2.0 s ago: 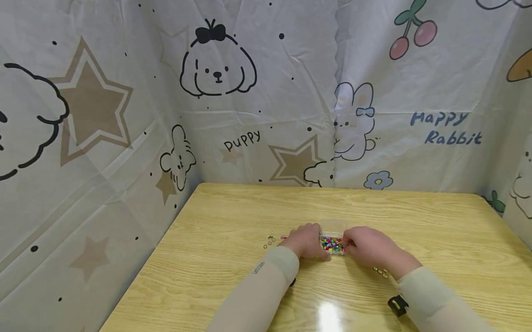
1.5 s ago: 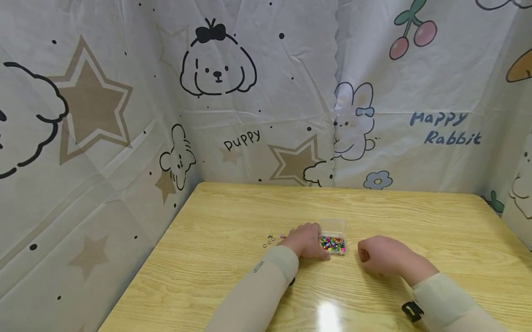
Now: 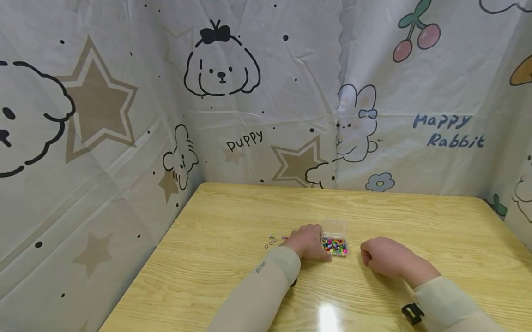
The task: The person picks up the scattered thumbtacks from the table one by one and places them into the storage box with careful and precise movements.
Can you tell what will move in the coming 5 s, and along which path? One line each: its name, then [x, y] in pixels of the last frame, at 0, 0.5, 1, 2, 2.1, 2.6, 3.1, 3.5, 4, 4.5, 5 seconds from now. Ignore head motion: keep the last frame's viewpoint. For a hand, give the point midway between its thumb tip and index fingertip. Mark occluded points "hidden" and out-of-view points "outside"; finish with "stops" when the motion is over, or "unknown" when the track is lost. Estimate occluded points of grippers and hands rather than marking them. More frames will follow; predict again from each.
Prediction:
right hand: [359, 257] [337, 244] [340, 245] [374, 264] [374, 262] [367, 254] [346, 246] [337, 244] [347, 247] [381, 264] [380, 265]

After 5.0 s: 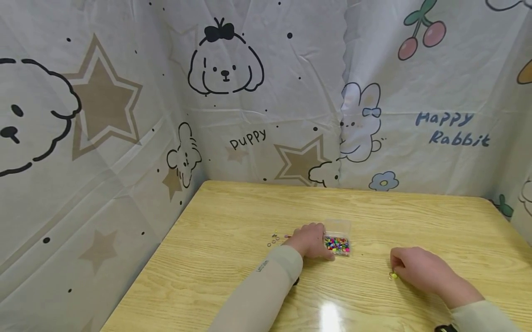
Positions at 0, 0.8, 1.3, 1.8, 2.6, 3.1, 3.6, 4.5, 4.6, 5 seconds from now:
right hand: [383, 265] [330, 241] [324, 242] [366, 252] [386, 269] [364, 253] [328, 241] [356, 248] [366, 255] [381, 266]

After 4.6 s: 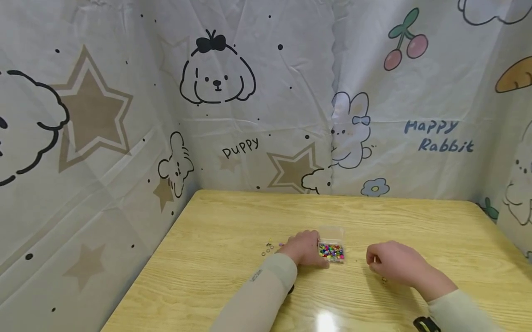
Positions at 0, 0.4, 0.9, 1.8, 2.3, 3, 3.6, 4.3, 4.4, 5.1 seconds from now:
right hand: [360, 261] [374, 273] [367, 266] [315, 244] [314, 244] [368, 267] [362, 269] [316, 246] [314, 245] [339, 254]

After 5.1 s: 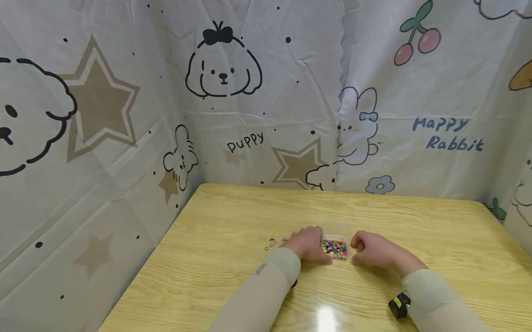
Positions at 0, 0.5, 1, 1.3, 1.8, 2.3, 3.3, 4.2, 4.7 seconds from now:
left hand: [318, 247] [318, 247] [305, 230] [290, 229] [296, 233] [311, 237] [304, 238] [291, 238] [312, 239]

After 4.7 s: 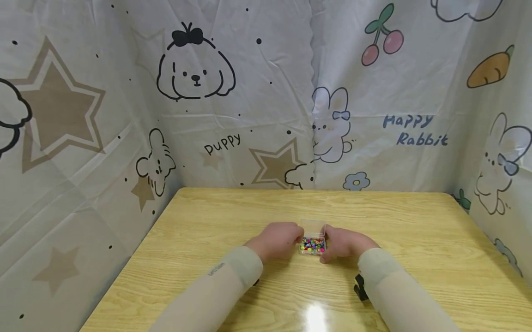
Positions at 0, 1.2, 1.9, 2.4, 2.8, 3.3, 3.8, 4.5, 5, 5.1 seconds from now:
left hand: [290, 238] [277, 236] [268, 240] [285, 239] [301, 242] [289, 237] [273, 241] [286, 241] [299, 242] [300, 243]

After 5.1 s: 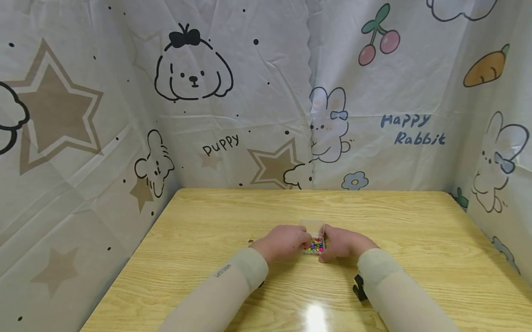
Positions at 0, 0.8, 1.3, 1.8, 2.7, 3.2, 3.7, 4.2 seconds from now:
left hand: [299, 243] [281, 247] [277, 249] [292, 241] [278, 233] [261, 232] [263, 235] [280, 239]

